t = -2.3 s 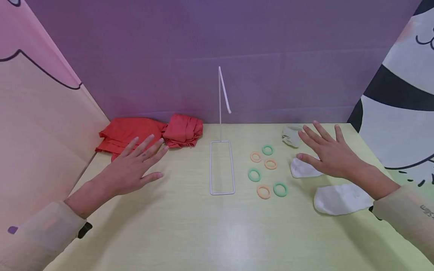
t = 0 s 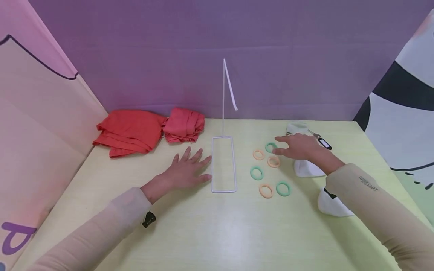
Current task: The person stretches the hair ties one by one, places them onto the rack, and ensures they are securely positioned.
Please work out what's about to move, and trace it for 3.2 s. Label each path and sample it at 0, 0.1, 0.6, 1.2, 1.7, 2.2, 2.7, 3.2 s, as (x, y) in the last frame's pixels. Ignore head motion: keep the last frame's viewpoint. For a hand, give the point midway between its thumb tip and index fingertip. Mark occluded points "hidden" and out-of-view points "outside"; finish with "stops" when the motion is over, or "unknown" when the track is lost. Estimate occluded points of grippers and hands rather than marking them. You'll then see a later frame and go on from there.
green hair tie: (271, 148) (271, 148) (271, 148) (270, 147) (271, 141) (262, 129) (239, 120) (233, 89)

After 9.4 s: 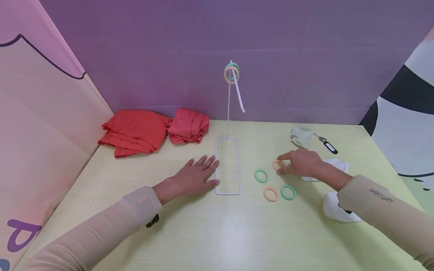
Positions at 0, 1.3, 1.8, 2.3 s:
orange hair tie: (278, 165) (252, 123) (238, 95) (237, 79)
right hand: (270, 165) (246, 123) (235, 96) (233, 81)

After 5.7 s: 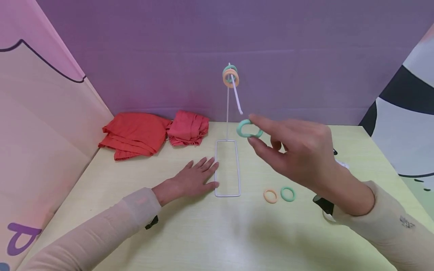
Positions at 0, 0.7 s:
green hair tie: (250, 129) (239, 96)
right hand: (243, 130) (234, 97)

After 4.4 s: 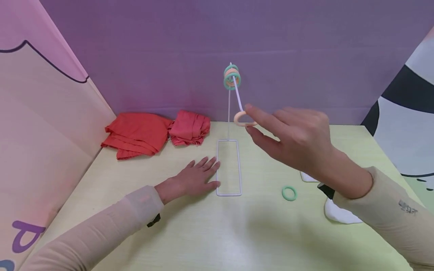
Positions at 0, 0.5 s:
orange hair tie: (246, 119) (238, 92)
right hand: (242, 119) (235, 94)

